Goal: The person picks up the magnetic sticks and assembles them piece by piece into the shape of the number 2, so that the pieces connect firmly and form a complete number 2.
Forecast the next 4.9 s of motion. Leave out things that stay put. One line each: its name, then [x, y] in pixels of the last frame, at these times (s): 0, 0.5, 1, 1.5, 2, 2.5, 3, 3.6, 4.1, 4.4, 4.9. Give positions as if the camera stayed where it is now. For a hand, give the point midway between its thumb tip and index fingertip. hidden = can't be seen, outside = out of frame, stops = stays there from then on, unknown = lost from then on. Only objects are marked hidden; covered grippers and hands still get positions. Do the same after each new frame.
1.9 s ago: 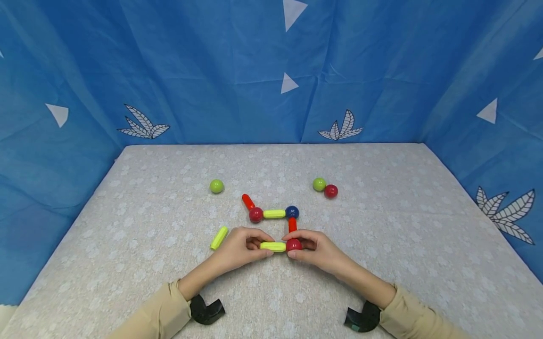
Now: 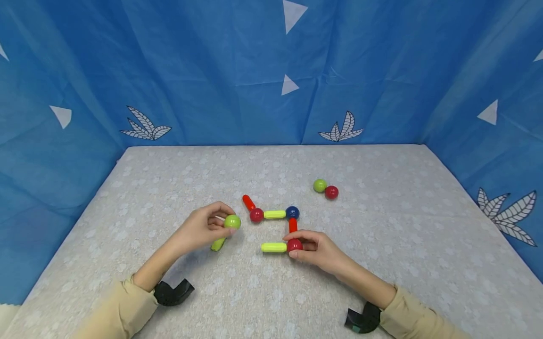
green magnetic ball: [232, 222] [253, 249] stops
red magnetic stick: [249, 202] [249, 202] [249, 202] [249, 202] [249, 202] [249, 202] [249, 202] [247, 208] [239, 208] [228, 199] [226, 239]
left hand: [233, 225] [257, 252] [258, 252] [258, 253] [257, 252] [256, 254] [245, 209] [252, 212] [243, 213] [231, 203] [230, 240]
right hand: [286, 249] [287, 248] [287, 247] [286, 248] [281, 250] [267, 254] stops

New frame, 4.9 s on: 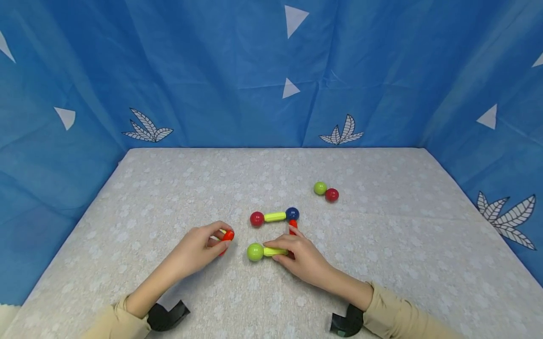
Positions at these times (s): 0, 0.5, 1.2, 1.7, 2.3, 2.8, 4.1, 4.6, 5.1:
green magnetic ball: [255, 252] [255, 252] [260, 244] [262, 238] [259, 231] [259, 225] stops
red magnetic stick: [227, 240] [244, 275] [256, 266] [259, 259] [257, 252] [258, 245] stops
red magnetic ball: [332, 195] [332, 195] [332, 195] [332, 195] [332, 195] [332, 195] [270, 272] [261, 268] [260, 265]
magnetic stick and ball assembly: [294, 226] [293, 225] [297, 221] [298, 216] [294, 214] [293, 208] stops
left hand: [230, 241] [250, 271] [258, 265] [261, 249] [256, 240] [256, 235] stops
right hand: [267, 255] [268, 254] [272, 248] [274, 241] [295, 208] [332, 195] [269, 272] [260, 271] [258, 268]

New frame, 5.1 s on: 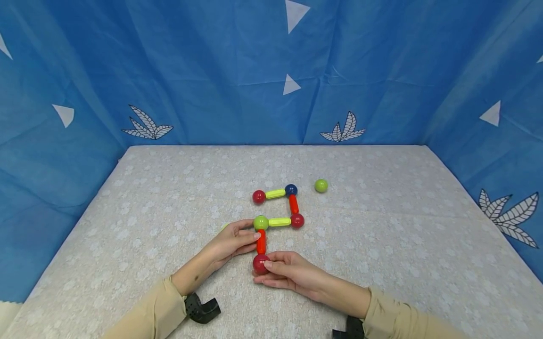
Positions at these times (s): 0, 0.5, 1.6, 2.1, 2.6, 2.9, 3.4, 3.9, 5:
yellow magnetic stick: [223, 234] [223, 234] [223, 234] [223, 234] [225, 232] [224, 239] [260, 240] [284, 256] [285, 258]
left hand: [257, 231] [258, 237] [258, 238] [257, 237] [226, 232] [217, 246] [256, 246] [278, 262] [281, 263]
right hand: [259, 266] [263, 264] [280, 226] [276, 222] stops

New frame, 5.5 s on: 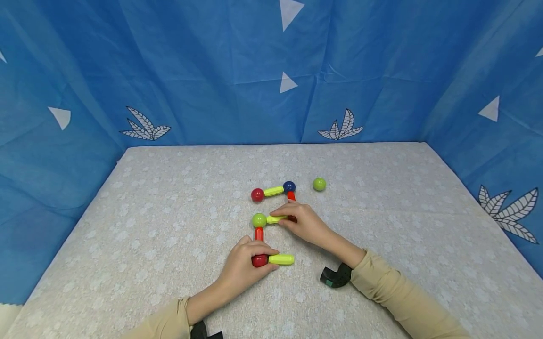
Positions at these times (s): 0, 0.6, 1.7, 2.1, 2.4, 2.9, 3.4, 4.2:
green magnetic ball: [319, 184] [319, 184] [319, 184] [319, 184] [319, 184] [319, 184] [319, 184] [322, 205]
right hand: [274, 221] [274, 221] [274, 221] [274, 221] [274, 220] [293, 195] [317, 183] [319, 206]

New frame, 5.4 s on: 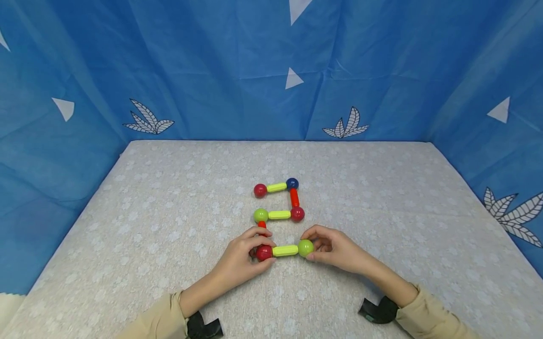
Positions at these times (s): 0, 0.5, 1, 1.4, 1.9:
left hand: [275, 258] [274, 256] [258, 212] [260, 189] [259, 183]

